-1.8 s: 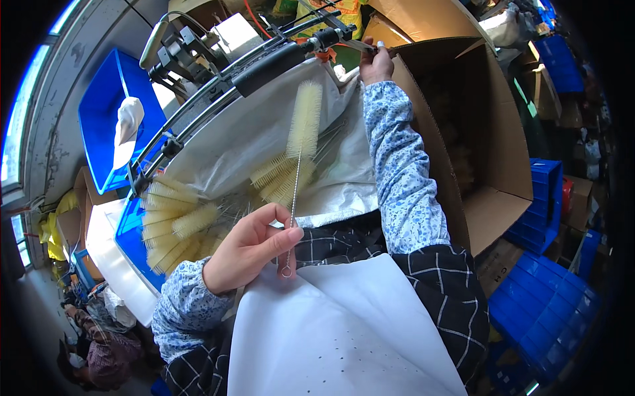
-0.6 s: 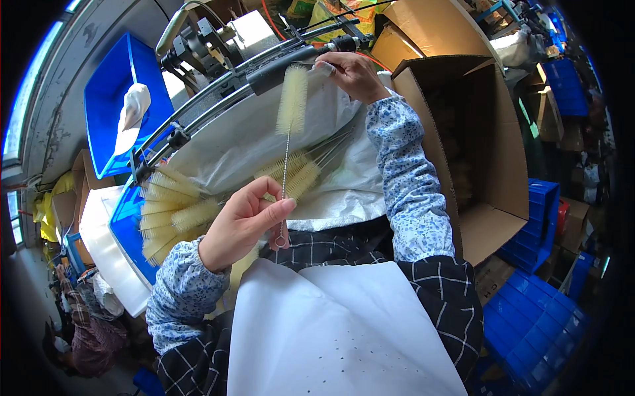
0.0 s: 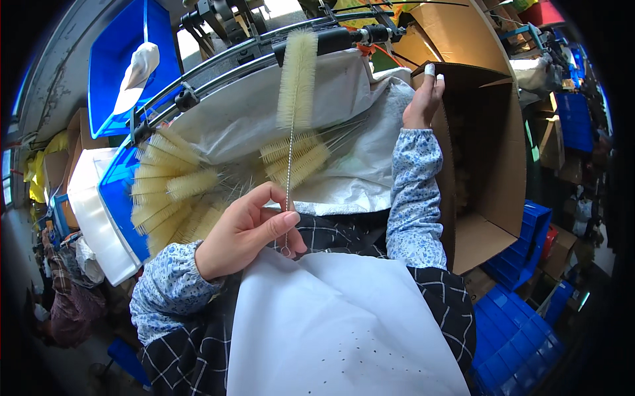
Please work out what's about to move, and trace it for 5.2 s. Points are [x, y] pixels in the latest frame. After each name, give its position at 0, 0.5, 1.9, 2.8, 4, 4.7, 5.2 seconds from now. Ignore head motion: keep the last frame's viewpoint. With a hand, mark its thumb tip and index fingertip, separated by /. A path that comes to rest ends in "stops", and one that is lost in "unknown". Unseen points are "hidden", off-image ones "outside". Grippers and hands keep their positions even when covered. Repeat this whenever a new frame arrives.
yellow bottle brush: [297, 84] [299, 168] stops
yellow bottle brush: hidden [285, 100] [282, 15] [279, 7] [286, 4] [264, 10] [216, 27]
yellow bottle brush: hidden [204, 233] [210, 224] [197, 213] [217, 210] [221, 211] [224, 211]
sliding machine carriage with black grip: [316, 44] [316, 44] [316, 44] [316, 44] [314, 48] [294, 53] [243, 76]
left hand: [294, 214]/[291, 215] [219, 244]/[208, 210] [208, 242]/[203, 223] [183, 234]/[170, 215] [211, 227]/[202, 211] unknown
right hand: [435, 67]/[425, 65] [291, 132]/[284, 98] [297, 14]/[298, 5] outside [321, 9]/outside [302, 13]/[304, 1] [251, 28]/[255, 14]

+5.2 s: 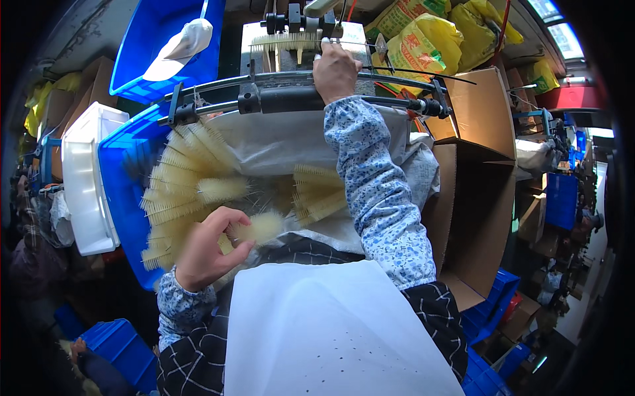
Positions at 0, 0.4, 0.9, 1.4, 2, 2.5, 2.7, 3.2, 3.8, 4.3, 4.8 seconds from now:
yellow bottle brush: [286, 42] [311, 43] [353, 45] [437, 47] [404, 84] [395, 84] [392, 84] [338, 123] [409, 161] [410, 129] [403, 127]
small metal snips: hidden hidden hidden hidden hidden hidden hidden hidden [412, 115] [424, 99] [404, 95]
sliding machine carriage with black grip: [296, 100] [325, 98] [372, 100] stops
left hand: [248, 243]/[245, 224] [235, 241]/[232, 221] [233, 242]/[229, 223] [238, 240]/[235, 221] [237, 243]/[234, 223] [238, 242]/[234, 223] [238, 242]/[234, 224] [325, 198]/[330, 182] [391, 190]/[392, 214] [394, 151]/[403, 172] [391, 147]/[401, 164]
right hand: [317, 57]/[325, 45] [345, 59]/[348, 49] [398, 51]/[397, 43] [432, 88]/[421, 84] [409, 127]/[393, 118] [399, 129]/[382, 121] [394, 130]/[380, 123] [323, 203]/[328, 195] [428, 119]/[420, 114] [427, 104]/[422, 94] [404, 105]/[402, 95]

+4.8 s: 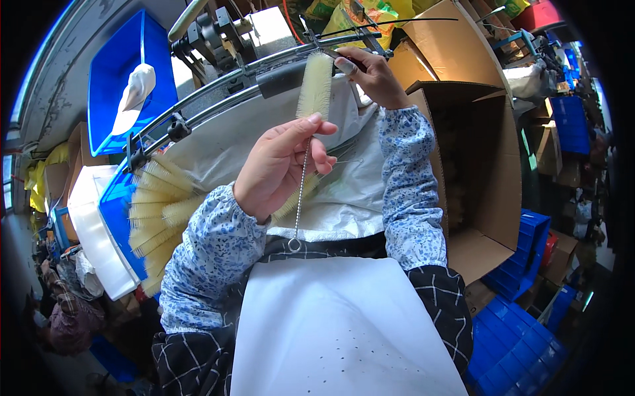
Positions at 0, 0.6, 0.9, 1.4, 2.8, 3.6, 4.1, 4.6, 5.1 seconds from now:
yellow bottle brush: [316, 88] [316, 88] [317, 87] [320, 87] [320, 88] [288, 90] [263, 141] [272, 175] [272, 175]
yellow bottle brush: hidden hidden hidden hidden hidden hidden hidden [227, 246] [174, 285]
small metal snips: [335, 54] [334, 53] [335, 53] [348, 43] [342, 49] hidden hidden hidden hidden
right hand: [337, 64]/[335, 55] [337, 61]/[336, 55] [338, 61]/[335, 55] [351, 52]/[348, 41] [341, 60]/[344, 53] [430, 87]/[426, 82] [271, 161]/[238, 171] [278, 197]/[263, 165] [197, 288]/[177, 269]

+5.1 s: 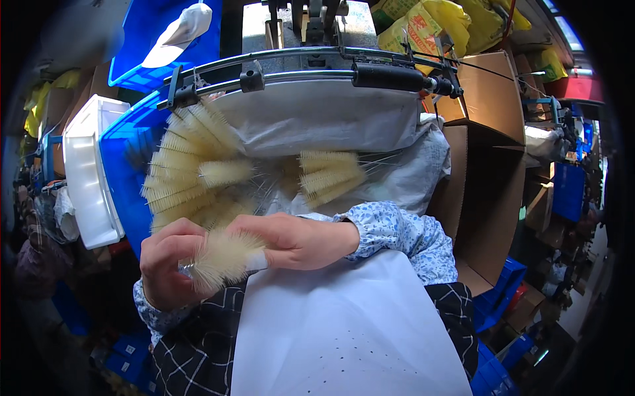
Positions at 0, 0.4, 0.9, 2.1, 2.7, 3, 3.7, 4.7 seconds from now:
yellow bottle brush: [224, 257] [367, 26] [358, 27] [352, 21] [335, 21] [354, 22] [352, 24] [345, 23]
sliding machine carriage with black grip: [387, 77] [387, 77] [387, 77] [387, 77] hidden hidden [370, 78] [358, 75]
left hand: [223, 262]/[206, 241] [209, 179]/[195, 155] [223, 184]/[214, 163] [222, 186]/[215, 152] [456, 106]/[467, 65] [455, 111]/[464, 62] [456, 111]/[465, 67] [458, 104]/[461, 68]
right hand: [255, 265]/[228, 237] [386, 38]/[378, 26] [376, 34]/[369, 25] [375, 28]/[361, 20] [348, 33]/[350, 15] [373, 42]/[389, 18] [387, 47]/[401, 28] [382, 46]/[387, 30]

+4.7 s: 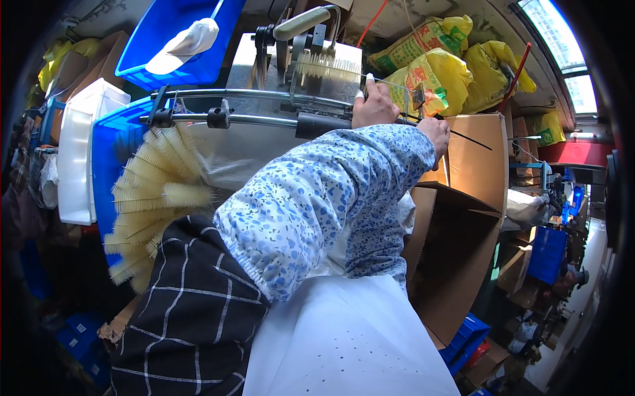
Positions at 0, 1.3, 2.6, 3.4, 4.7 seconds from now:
yellow bottle brush: [329, 68] [311, 61] [366, 71] hidden [306, 200]
yellow bottle brush: [188, 195] hidden [197, 200] [233, 203] [346, 71]
sliding machine carriage with black grip: [325, 126] [306, 120] [359, 134] stops
left hand: [430, 165]/[443, 128] [439, 162]/[431, 120] [181, 212]/[190, 192] [205, 223]/[211, 197] [156, 195]/[149, 176]
right hand: [361, 97]/[370, 81] [345, 92]/[353, 75] [406, 91]/[403, 83] [256, 200]/[252, 195] [368, 81]/[358, 67]

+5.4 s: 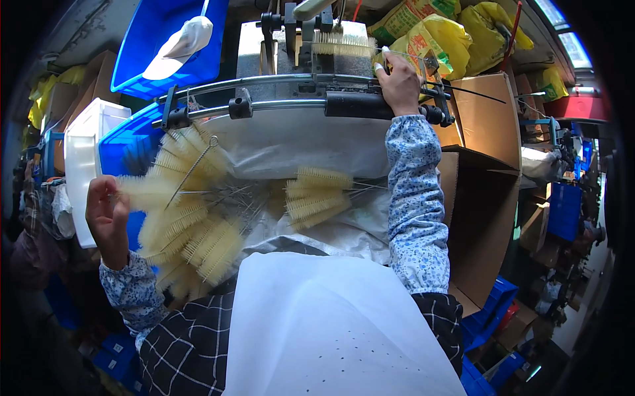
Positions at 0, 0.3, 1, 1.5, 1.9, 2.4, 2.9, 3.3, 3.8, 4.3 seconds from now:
yellow bottle brush: [344, 46] [335, 44] [303, 40] [376, 46] [386, 97] [331, 162] stops
yellow bottle brush: [149, 192] [151, 189] [201, 166] [165, 180] [222, 168] [343, 71] [358, 50] [358, 51] [361, 44] [357, 43]
yellow bottle brush: [179, 220] [179, 220] [179, 220] [179, 220] [179, 220] [179, 220] [193, 201] [196, 197] [206, 190] [187, 204]
sliding machine carriage with black grip: [361, 106] [351, 103] [315, 101] [388, 105] [384, 106] [384, 106] [384, 106] [384, 106] [384, 106] [376, 102]
left hand: [125, 196]/[116, 185] [125, 194]/[116, 183] [169, 185]/[159, 165] [120, 186]/[107, 167] [180, 161]/[174, 135] [206, 232]/[198, 184] [180, 225]/[181, 187] [183, 221]/[178, 185] [193, 216]/[183, 189] [173, 218]/[146, 187]
right hand: [377, 66]/[385, 52] [370, 64]/[375, 51] [340, 59]/[346, 47] [413, 57]/[414, 50] [439, 121]/[431, 103] [353, 93]/[351, 74] [376, 61]/[367, 47] [376, 60]/[364, 46] [380, 52]/[373, 37] [391, 63]/[398, 51]

